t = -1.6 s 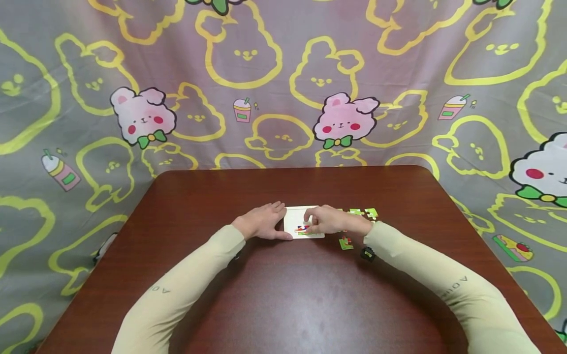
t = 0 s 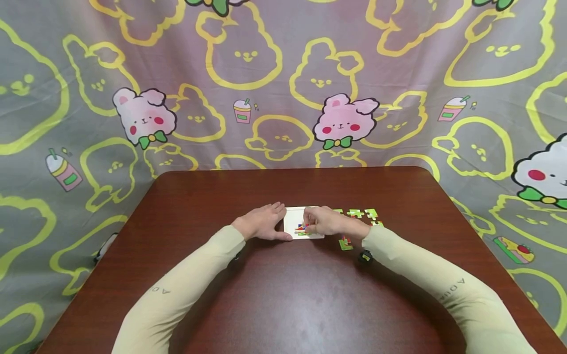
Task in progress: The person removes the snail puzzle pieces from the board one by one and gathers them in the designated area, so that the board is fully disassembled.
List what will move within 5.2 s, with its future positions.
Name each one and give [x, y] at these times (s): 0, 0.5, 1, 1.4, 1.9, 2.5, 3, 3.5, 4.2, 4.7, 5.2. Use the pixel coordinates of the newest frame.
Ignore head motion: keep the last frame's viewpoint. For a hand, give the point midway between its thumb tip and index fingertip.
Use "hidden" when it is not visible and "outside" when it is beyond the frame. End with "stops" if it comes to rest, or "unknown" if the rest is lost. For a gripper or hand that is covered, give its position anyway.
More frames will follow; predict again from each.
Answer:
puzzle edge piece with red and purple stripes: [302, 229] [307, 227] [322, 225] [330, 224] [342, 229] [360, 239] [363, 245] stops
right hand: [306, 229] [312, 226] [327, 224] [334, 224] [346, 229] [363, 236] [366, 240] [367, 241] [365, 237] [351, 225] [334, 221]

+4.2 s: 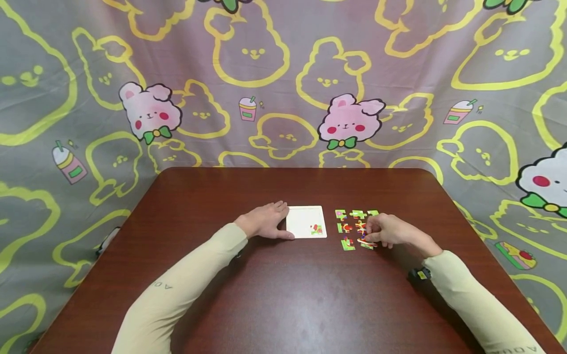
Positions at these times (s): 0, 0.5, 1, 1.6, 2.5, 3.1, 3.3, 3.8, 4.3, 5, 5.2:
green and orange puzzle corner piece: [316, 229] [316, 229] [316, 229] [316, 229] [317, 230] [316, 230] [316, 230] [315, 228] [323, 227] [345, 223] [356, 226]
right hand: [369, 238] [354, 225] [338, 221] [325, 228] [318, 231] [318, 231] [318, 231] [319, 228] [327, 224] [351, 224] [360, 226]

